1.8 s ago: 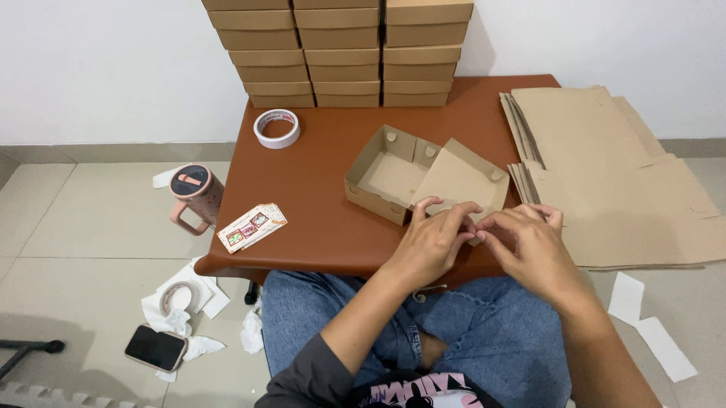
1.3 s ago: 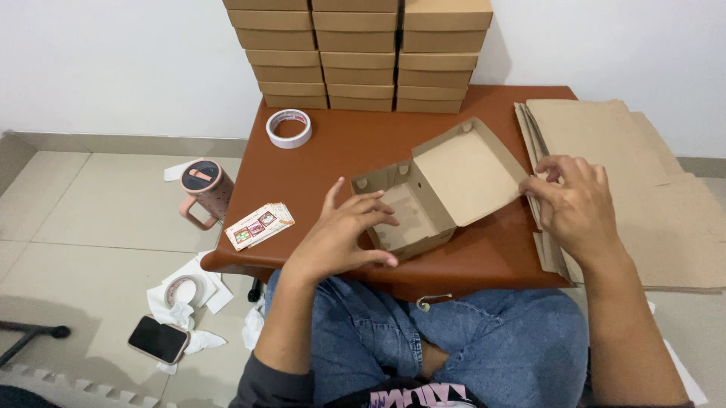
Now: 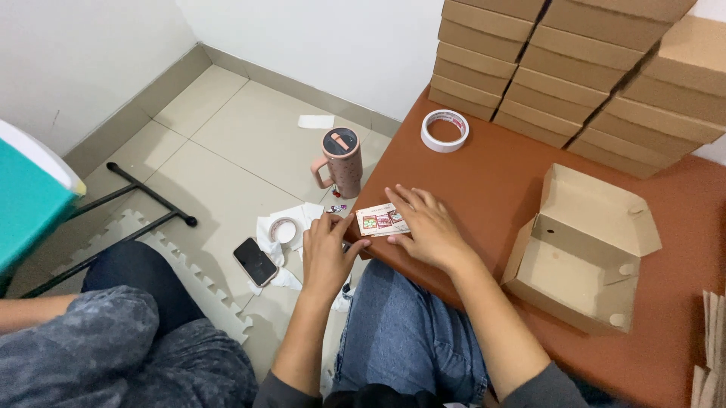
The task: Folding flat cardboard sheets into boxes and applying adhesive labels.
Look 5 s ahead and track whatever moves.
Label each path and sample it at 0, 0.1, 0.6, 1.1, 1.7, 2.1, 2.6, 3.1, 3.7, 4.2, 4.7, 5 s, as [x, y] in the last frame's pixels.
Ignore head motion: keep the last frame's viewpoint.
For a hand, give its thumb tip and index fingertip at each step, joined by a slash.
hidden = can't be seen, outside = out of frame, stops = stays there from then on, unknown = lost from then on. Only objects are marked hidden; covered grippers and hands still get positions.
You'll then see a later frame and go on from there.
brown cardboard box with hinged lid: [581, 247] [581, 247] [581, 247] [581, 247] [581, 247] [581, 247] [581, 247] [581, 247] [581, 247] [587, 252] [582, 289] [578, 296]
printed picture label: hidden hidden hidden [386, 217] [389, 210] [396, 224] [586, 273] [570, 284] [569, 282] [569, 282] hidden hidden
stack of printed labels: [382, 220] [380, 219] [386, 219] [385, 219] [384, 223] [395, 240] [412, 231] stops
left hand: [368, 246]/[352, 219] [370, 242]/[357, 219] [373, 238]/[352, 205] [375, 238]/[357, 214] [375, 235]/[359, 211] [394, 227]/[392, 232] [553, 261]/[556, 242] [552, 256]/[559, 261] [571, 185]/[528, 183] [544, 199]/[548, 193] [527, 251]/[569, 237] [519, 279]/[559, 266]
right hand: [393, 240]/[388, 193] [390, 236]/[387, 205] [394, 237]/[393, 204] [397, 229]/[397, 204] [394, 230]/[397, 200] [397, 245]/[418, 201] [604, 295]/[619, 278] [584, 275]/[587, 284] [706, 246]/[697, 257] [678, 261]/[691, 233] [649, 317]/[658, 284] [655, 359]/[649, 318]

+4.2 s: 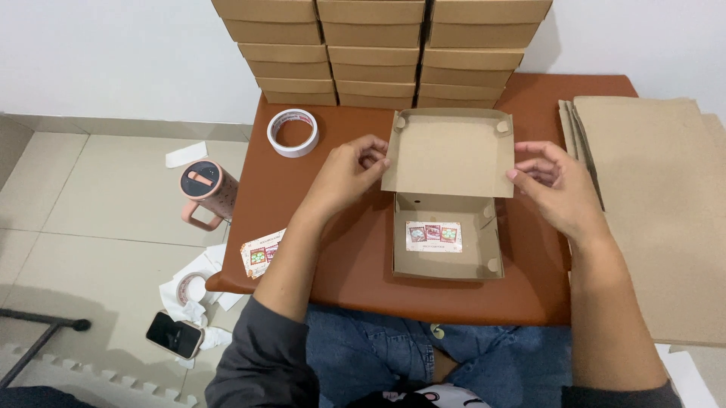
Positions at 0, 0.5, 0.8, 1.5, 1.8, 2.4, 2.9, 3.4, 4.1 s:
brown cardboard box with hinged lid: [448, 195] [452, 233] [448, 242] [447, 239] [444, 234] [477, 163] outside outside outside
left hand: [384, 165]/[388, 157] [383, 224]/[407, 199] [381, 256]/[406, 231] [391, 278]/[398, 255] [403, 287]/[397, 260] [416, 209]/[419, 182] outside outside [445, 255]/[442, 216]
right hand: [513, 178]/[516, 147] [510, 237]/[504, 206] [522, 274]/[504, 242] [504, 293]/[500, 262] [489, 293]/[497, 260] [527, 224]/[550, 184] outside outside [463, 253]/[483, 217]

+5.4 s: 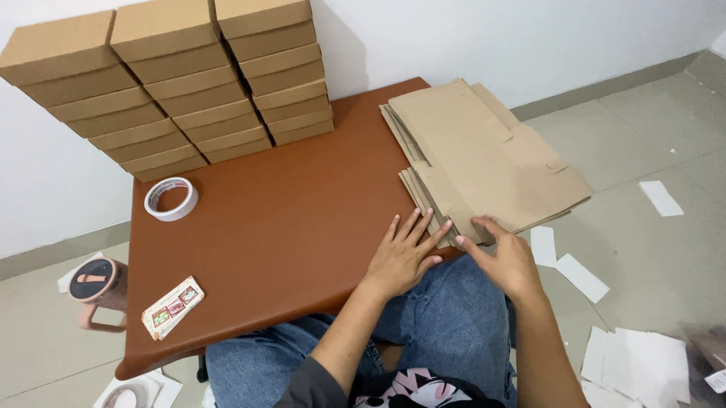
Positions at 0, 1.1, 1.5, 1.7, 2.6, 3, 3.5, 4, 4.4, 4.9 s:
flat die-cut cardboard sheet: [482, 156] [519, 102] [429, 200] [373, 252] [321, 232] [329, 239] [325, 237] [317, 232] stops
left hand: [442, 260]/[449, 227] [444, 253]/[448, 225] [371, 297]/[342, 255] [306, 349]/[290, 309] [258, 301]/[269, 284] [264, 310]/[278, 285] [294, 337]/[280, 287] [253, 268]/[229, 257] [254, 266]/[228, 241] [263, 264]/[254, 238]
right hand: [463, 240]/[475, 225] [589, 130]/[582, 150] [396, 250]/[387, 242] [307, 330]/[303, 315] [377, 288]/[357, 269] [278, 342]/[274, 297] [399, 281]/[369, 269] [371, 226]/[384, 186] [325, 254]/[326, 223] [338, 244]/[330, 217]

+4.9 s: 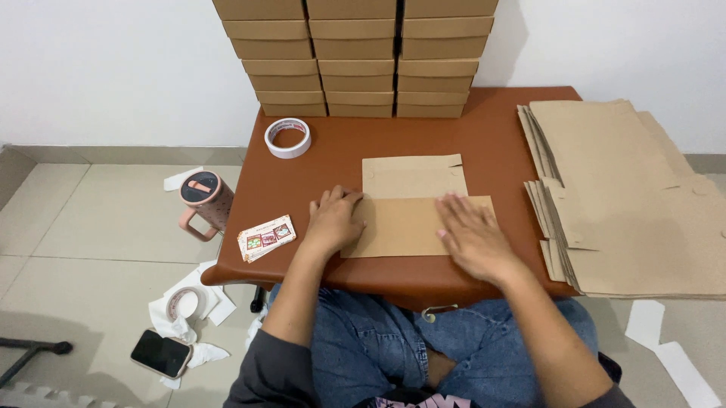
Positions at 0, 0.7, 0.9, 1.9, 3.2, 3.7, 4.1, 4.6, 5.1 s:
flat die-cut cardboard sheet: [415, 211] [438, 193] [428, 245] [416, 213] [410, 216] [409, 216] [408, 214] [372, 189] [384, 205]
left hand: [361, 225]/[359, 199] [370, 197]/[378, 185] [364, 254]/[374, 247] [371, 218]/[356, 188] [371, 207]/[379, 189] [372, 209]/[367, 191] [372, 177]/[371, 172] [289, 159]/[287, 156] [344, 231]/[346, 199]
right hand: [442, 233]/[439, 204] [490, 206]/[478, 179] [475, 243]/[470, 239] [408, 235]/[417, 204] [456, 212]/[435, 181] [423, 211]/[406, 182] [465, 207]/[467, 177] [394, 264]/[388, 254] [480, 257]/[475, 251]

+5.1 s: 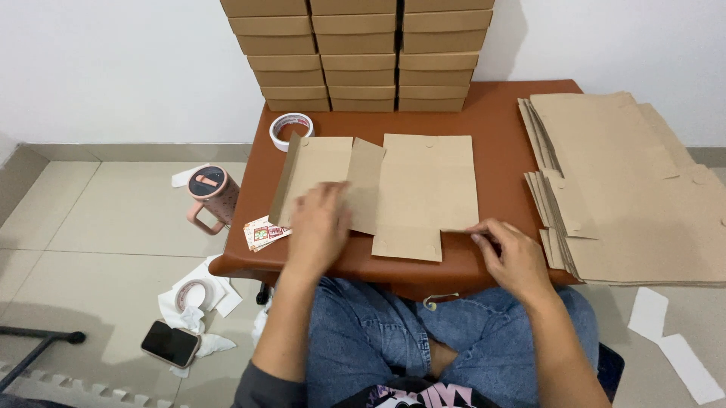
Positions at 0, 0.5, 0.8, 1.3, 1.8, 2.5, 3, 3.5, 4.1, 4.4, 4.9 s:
flat die-cut cardboard sheet: [383, 190] [378, 188] [380, 189] [381, 183] [411, 178] [402, 178] [406, 176] [402, 176] [404, 181] [417, 199] [405, 206]
left hand: [345, 216]/[346, 185] [439, 247]/[440, 222] [441, 250]/[441, 223] [393, 224]/[408, 219] [425, 206]/[417, 171] [382, 210]/[373, 201] [350, 229]/[355, 220] [358, 203]/[361, 186] [372, 210]/[360, 181] [372, 203]/[343, 172] [413, 236]/[389, 204]
right hand: [479, 241]/[474, 235] [481, 237]/[464, 218] [460, 249]/[446, 224] [436, 232]/[435, 223] [471, 216]/[468, 198] [404, 214]/[416, 207] [398, 222]/[378, 216] [398, 227]/[379, 217] [482, 210]/[480, 194] [470, 242]/[475, 231] [474, 250]/[513, 229]

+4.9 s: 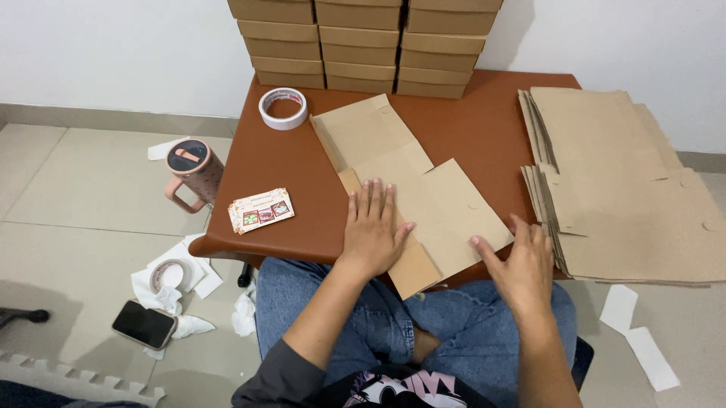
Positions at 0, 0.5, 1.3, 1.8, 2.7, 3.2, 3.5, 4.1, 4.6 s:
flat die-cut cardboard sheet: [406, 193] [402, 189] [391, 188] [394, 187] [396, 187] [395, 184] [393, 184] [391, 182] [390, 176]
left hand: [413, 223]/[389, 190] [403, 219]/[393, 182] [419, 244]/[409, 185] [415, 233]/[410, 193] [416, 231]/[399, 186] [414, 227]/[398, 182] [414, 227]/[398, 182] [412, 223]/[397, 180] [411, 220]/[395, 173]
right hand: [474, 241]/[513, 222] [433, 273]/[439, 240] [432, 250]/[422, 223] [426, 203]/[410, 181] [420, 166]/[410, 154] [409, 157]/[404, 128] [384, 137]/[394, 121] [368, 115]/[382, 95] [416, 140]/[419, 125]

